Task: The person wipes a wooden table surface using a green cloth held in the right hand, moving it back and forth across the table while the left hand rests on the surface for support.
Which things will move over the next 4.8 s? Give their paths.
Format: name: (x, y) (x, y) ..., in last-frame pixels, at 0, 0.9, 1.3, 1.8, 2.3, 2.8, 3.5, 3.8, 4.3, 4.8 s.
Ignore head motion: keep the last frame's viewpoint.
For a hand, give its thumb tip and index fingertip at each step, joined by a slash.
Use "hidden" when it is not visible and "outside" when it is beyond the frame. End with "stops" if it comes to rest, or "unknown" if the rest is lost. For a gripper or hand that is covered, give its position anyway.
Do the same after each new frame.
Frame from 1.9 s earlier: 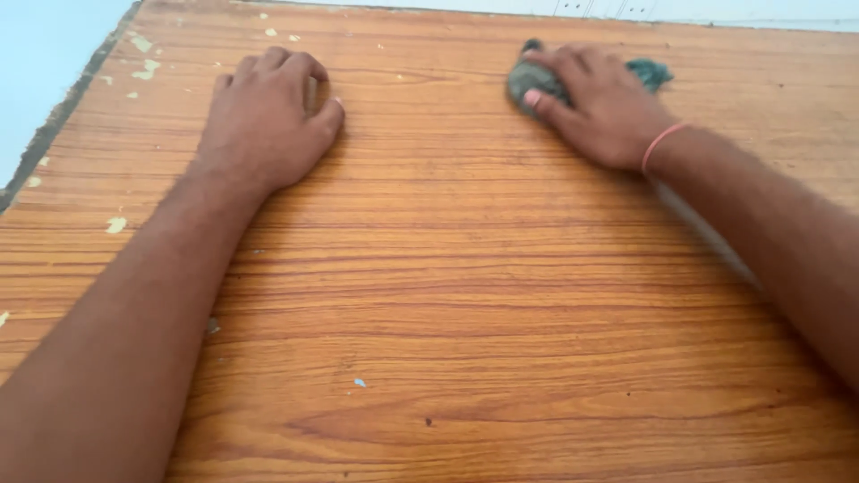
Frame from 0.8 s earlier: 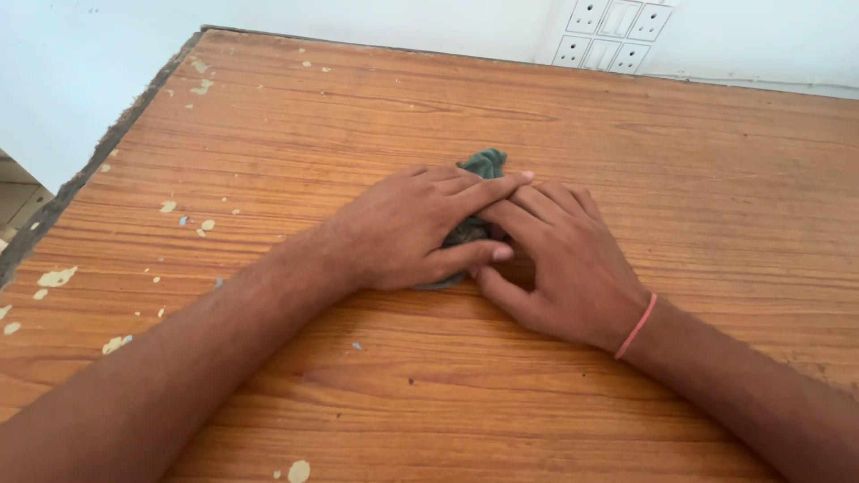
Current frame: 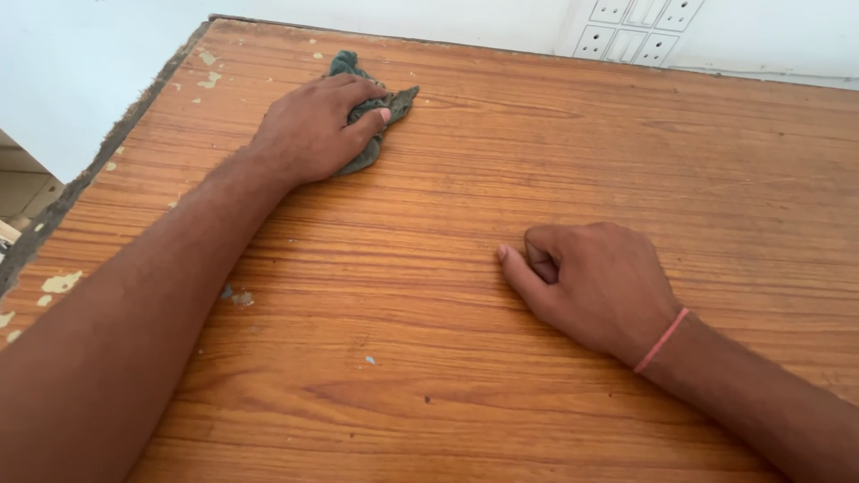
green cloth: (357, 115) (456, 184) (378, 150) (380, 157) (387, 167) (366, 139) (424, 226) (411, 195) (421, 177) (505, 320)
left hand: (382, 110)/(378, 88) (488, 211)/(496, 173) (405, 158)/(405, 130) (426, 164)/(407, 151) (402, 163)/(411, 152) (386, 122)/(387, 109) (461, 231)/(487, 178) (473, 207)/(447, 179) (474, 155)/(473, 140) (574, 332)/(590, 293)
right hand: (507, 253)/(565, 290) (510, 257)/(564, 296) (518, 253)/(554, 271) (519, 251)/(555, 271) (518, 251)/(554, 271) (516, 248)/(552, 268) (583, 210)/(607, 222) (579, 207)/(604, 219) (578, 206)/(606, 223) (582, 207)/(612, 223)

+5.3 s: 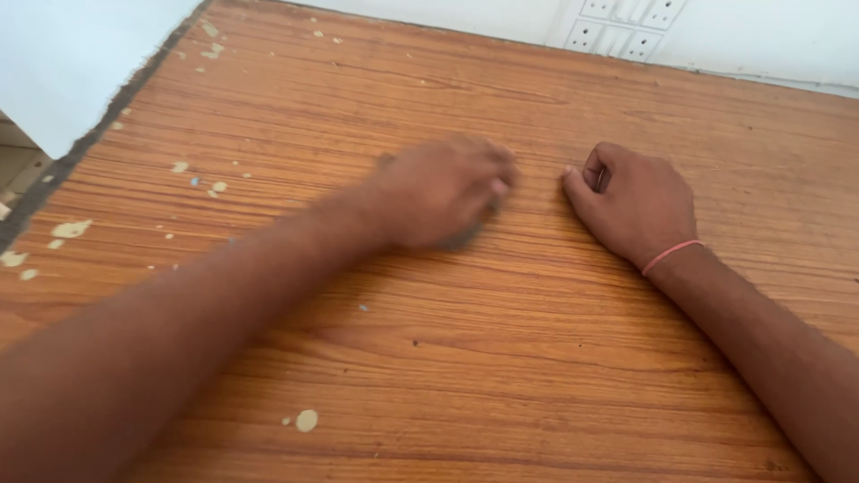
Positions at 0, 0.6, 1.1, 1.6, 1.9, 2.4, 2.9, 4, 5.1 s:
green cloth: (450, 199) (372, 204) (517, 257) (388, 162) (385, 190) (427, 206) (377, 221) (350, 181) (380, 164)
left hand: (505, 184)/(506, 186) (418, 193)/(428, 159) (580, 264)/(584, 245) (424, 148)/(440, 129) (434, 197)/(441, 187) (477, 204)/(479, 197) (424, 235)/(431, 194) (377, 191)/(382, 149) (406, 160)/(411, 129)
right hand: (569, 175)/(595, 193) (580, 177)/(581, 140) (578, 181)/(577, 145) (576, 179)/(572, 147) stops

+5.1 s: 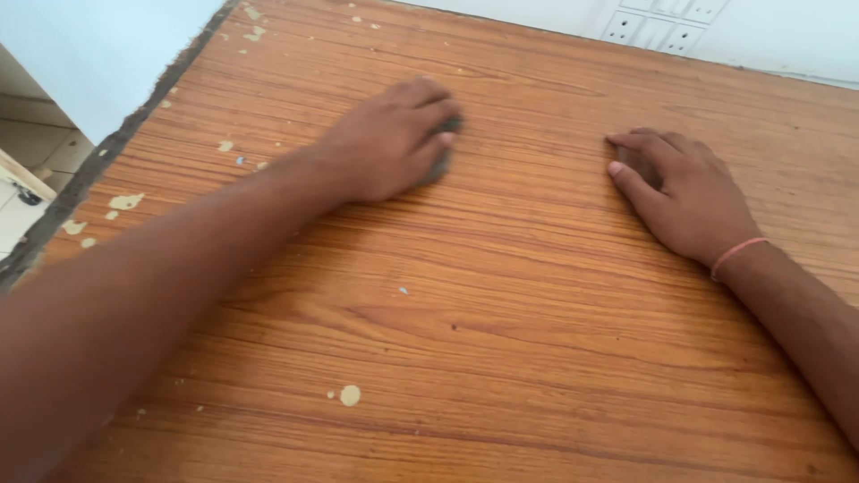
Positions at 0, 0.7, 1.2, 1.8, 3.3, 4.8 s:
green cloth: (419, 141) (535, 284) (364, 132) (506, 343) (503, 266) (434, 161)
left hand: (447, 137)/(452, 107) (593, 319)/(613, 271) (386, 127)/(388, 91) (562, 418)/(576, 340) (550, 311)/(565, 255) (470, 171)/(474, 134)

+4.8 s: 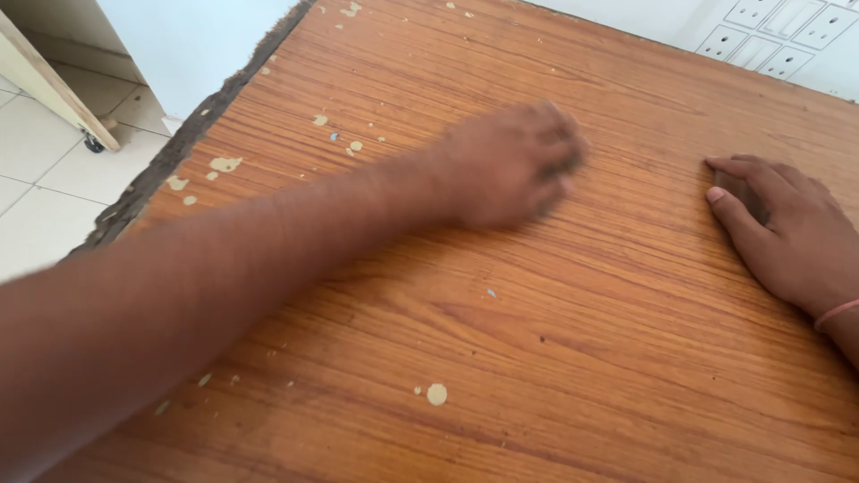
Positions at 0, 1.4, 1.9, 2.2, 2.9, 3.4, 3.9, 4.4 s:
green cloth: (530, 168) (626, 240) (515, 143) (489, 218) (663, 261) (480, 144) (604, 355) (575, 157)
left hand: (571, 183)/(574, 146) (684, 286)/(697, 238) (546, 159)/(551, 114) (528, 253)/(541, 190) (708, 303)/(727, 259) (512, 169)/(520, 123) (661, 446)/(686, 364) (607, 179)/(609, 144)
right hand: (715, 192)/(722, 164) (725, 201)/(724, 172) (717, 204)/(718, 175) (727, 202)/(726, 172) (721, 198)/(718, 171) (734, 197)/(720, 171) stops

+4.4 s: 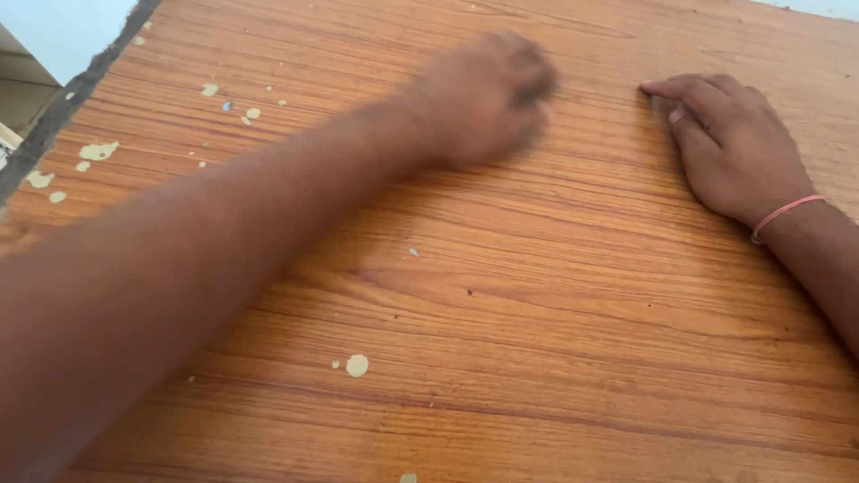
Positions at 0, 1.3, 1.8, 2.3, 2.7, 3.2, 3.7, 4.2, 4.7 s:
green cloth: (507, 94) (549, 137) (405, 110) (575, 330) (622, 218) (430, 76) (487, 284) (559, 149) (423, 71)
left hand: (541, 113)/(542, 75) (589, 169)/(608, 114) (445, 139)/(448, 77) (628, 432)/(665, 341) (678, 266)/(693, 221) (464, 89)/(471, 48) (547, 366)/(571, 280) (607, 180)/(612, 132) (464, 83)/(456, 41)

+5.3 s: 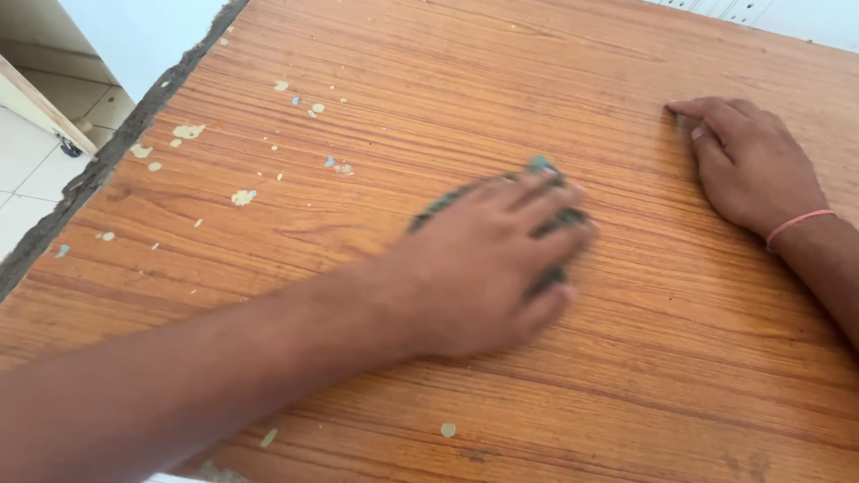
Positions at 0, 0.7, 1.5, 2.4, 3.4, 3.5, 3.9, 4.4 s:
green cloth: (513, 231) (525, 90) (519, 264) (509, 73) (379, 193) (366, 148) (385, 37) (331, 4)
left hand: (570, 287)/(581, 220) (566, 108)/(562, 72) (584, 331)/(598, 254) (548, 93)/(539, 60) (392, 248)/(437, 185) (381, 196)/(417, 142) (410, 55)/(418, 11) (405, 10)/outside
right hand: (700, 128)/(680, 107) (684, 126)/(668, 105) (707, 129)/(686, 107) (709, 120)/(675, 110) (719, 118)/(684, 109) (724, 123)/(691, 116) (718, 123)/(689, 110) (679, 114)/(659, 99)

